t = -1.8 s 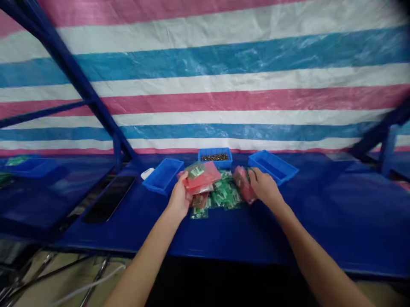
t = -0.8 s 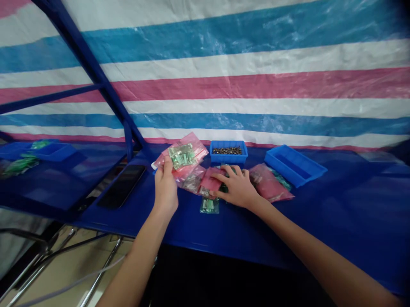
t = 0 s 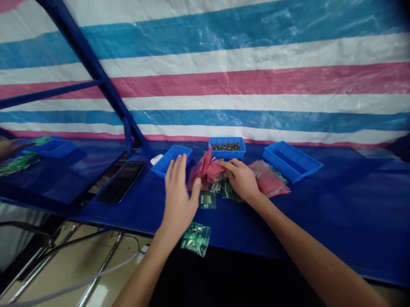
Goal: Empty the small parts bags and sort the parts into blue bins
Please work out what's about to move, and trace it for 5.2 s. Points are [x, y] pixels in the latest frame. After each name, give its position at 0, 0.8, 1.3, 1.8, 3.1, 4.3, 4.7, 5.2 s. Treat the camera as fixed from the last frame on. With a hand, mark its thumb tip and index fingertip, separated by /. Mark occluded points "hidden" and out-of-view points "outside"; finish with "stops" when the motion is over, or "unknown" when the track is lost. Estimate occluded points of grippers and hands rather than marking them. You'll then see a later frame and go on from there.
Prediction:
bunch of pink parts bags: [206, 169] [254, 143] [278, 134] [272, 170] [272, 170] hidden hidden hidden
left hand: [199, 183]/[189, 159] [206, 168]/[205, 171] [223, 162]/[216, 142] [215, 157]/[217, 155] [219, 168]/[220, 155] [209, 165]/[212, 150] [217, 184]/[217, 167] [201, 177]/[202, 162]
right hand: [227, 169]/[218, 163] [264, 149]/[260, 138] [296, 146]/[287, 128] [229, 180]/[221, 163] [227, 185]/[218, 177] [224, 189]/[217, 184] [268, 172]/[266, 169] [226, 186]/[216, 163]

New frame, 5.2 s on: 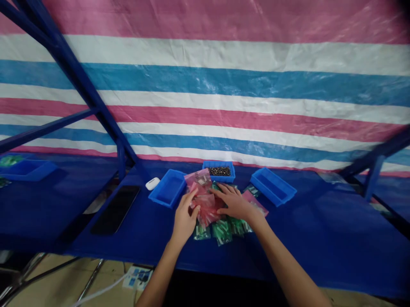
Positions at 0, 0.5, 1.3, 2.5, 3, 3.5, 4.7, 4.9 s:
blue plastic bin: [218, 171] [218, 171] [218, 171] [233, 167] [230, 188] [226, 186] [233, 187] [237, 186]
heap of small metal parts: [219, 171] [219, 171] [219, 171] [234, 168] [228, 188] [219, 200] [219, 208] [219, 208]
left hand: [198, 205]/[198, 191] [197, 204]/[197, 193] [220, 209]/[215, 193] [202, 179]/[201, 179] [208, 192]/[209, 184] [227, 209]/[211, 191] stops
right hand: [219, 211]/[210, 189] [222, 195]/[213, 191] [251, 189]/[245, 181] [237, 180]/[240, 152] [239, 198]/[235, 178] [239, 204]/[224, 195] [244, 202]/[232, 198] [248, 201]/[236, 197]

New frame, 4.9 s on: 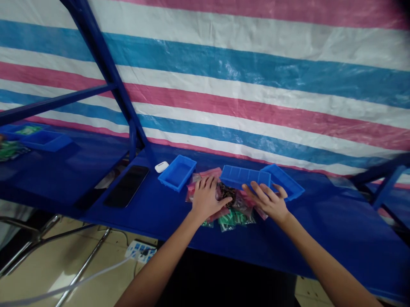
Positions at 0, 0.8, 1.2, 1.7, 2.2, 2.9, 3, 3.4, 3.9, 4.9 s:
blue plastic bin: [246, 178] [232, 162] stops
left hand: [232, 199]/[219, 179] [216, 193]/[217, 181] [210, 188]/[213, 179] [208, 186]/[210, 178] [200, 183]/[201, 171] [215, 194]/[218, 184] [216, 193]/[220, 183] [231, 209]/[230, 185] [224, 192]/[225, 191] [199, 163]/[199, 172]
right hand: [255, 194]/[243, 188] [236, 175]/[242, 157] [214, 200]/[218, 189] [221, 183]/[223, 184] [201, 182]/[199, 179] [245, 182]/[242, 177] [246, 185]/[243, 177] [232, 209]/[232, 186] [232, 195]/[233, 192] [246, 181]/[245, 181]

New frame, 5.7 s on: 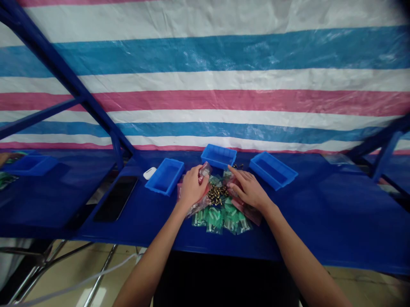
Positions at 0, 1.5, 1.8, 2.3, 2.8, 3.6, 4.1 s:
blue plastic bin: [165, 176] [165, 176] [165, 176] [165, 176] [165, 176] [166, 170] [181, 161]
left hand: [207, 176]/[204, 167] [204, 167]/[205, 167] [205, 178]/[205, 167] [195, 184]/[198, 173] [202, 192]/[197, 177] [179, 179]/[177, 172] [189, 170]/[191, 166]
right hand: [232, 186]/[229, 168] [236, 171]/[231, 168] [235, 179]/[232, 175] [236, 179]/[233, 171] [259, 170]/[260, 161] [230, 165]/[230, 165] [231, 163]/[231, 163]

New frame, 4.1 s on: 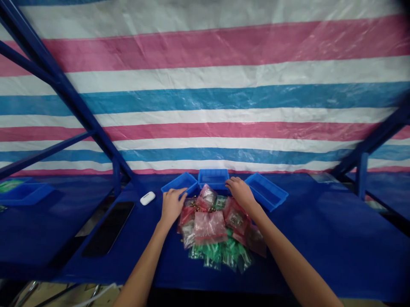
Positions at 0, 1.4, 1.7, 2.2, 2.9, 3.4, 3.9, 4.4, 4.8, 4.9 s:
blue plastic bin: [179, 184] [183, 182] [183, 184] [178, 186] [175, 190] stops
blue plastic bin: [266, 191] [253, 184] [252, 184] [252, 187] [250, 187] [246, 189] stops
small pink parts bag: [206, 197] [206, 197] [206, 197] [206, 197] [206, 197] [206, 197] [209, 196] [213, 196] [216, 194] [216, 194]
left hand: [186, 193]/[188, 189] [186, 192]/[187, 189] [187, 193]/[188, 191] [197, 188]/[201, 180] [199, 183]/[202, 180] [197, 184]/[200, 179] [210, 195]/[204, 195] [214, 195]/[211, 190] [208, 192]/[211, 190] [208, 191]/[211, 187]
right hand: [227, 185]/[227, 185] [244, 191]/[242, 191] [243, 190]/[241, 189] [233, 185]/[230, 179] [228, 181]/[225, 180] [227, 183]/[224, 177] [228, 190]/[225, 188] [217, 198]/[216, 197] [225, 195]/[220, 196] [225, 195]/[220, 195]

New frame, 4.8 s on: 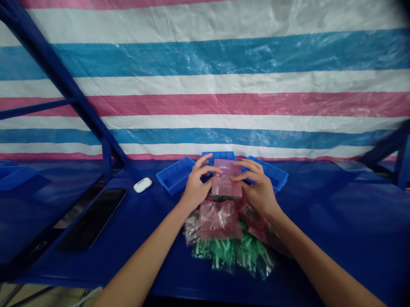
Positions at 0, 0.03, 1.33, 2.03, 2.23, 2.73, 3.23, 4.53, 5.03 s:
small pink parts bag: [226, 179] [226, 179] [228, 183] [219, 182] [201, 164] [178, 173] [181, 176] stops
small pink parts bag: [250, 208] [250, 208] [250, 208] [250, 208] [250, 208] [250, 208] [250, 208] [249, 203] [231, 178]
left hand: [216, 176]/[220, 173] [215, 175]/[220, 170] [225, 182]/[226, 181] [222, 180]/[218, 185] [200, 165]/[197, 170] [175, 166]/[166, 156] [174, 173]/[177, 170] [204, 169]/[200, 176] [233, 188]/[229, 184]
right hand: [238, 180]/[231, 180] [238, 179]/[231, 179] [236, 176]/[239, 177] [234, 176]/[236, 177] [237, 172]/[236, 174] [237, 173]/[235, 175] [237, 172]/[235, 176] [249, 208]/[260, 203] [238, 181]/[235, 176]

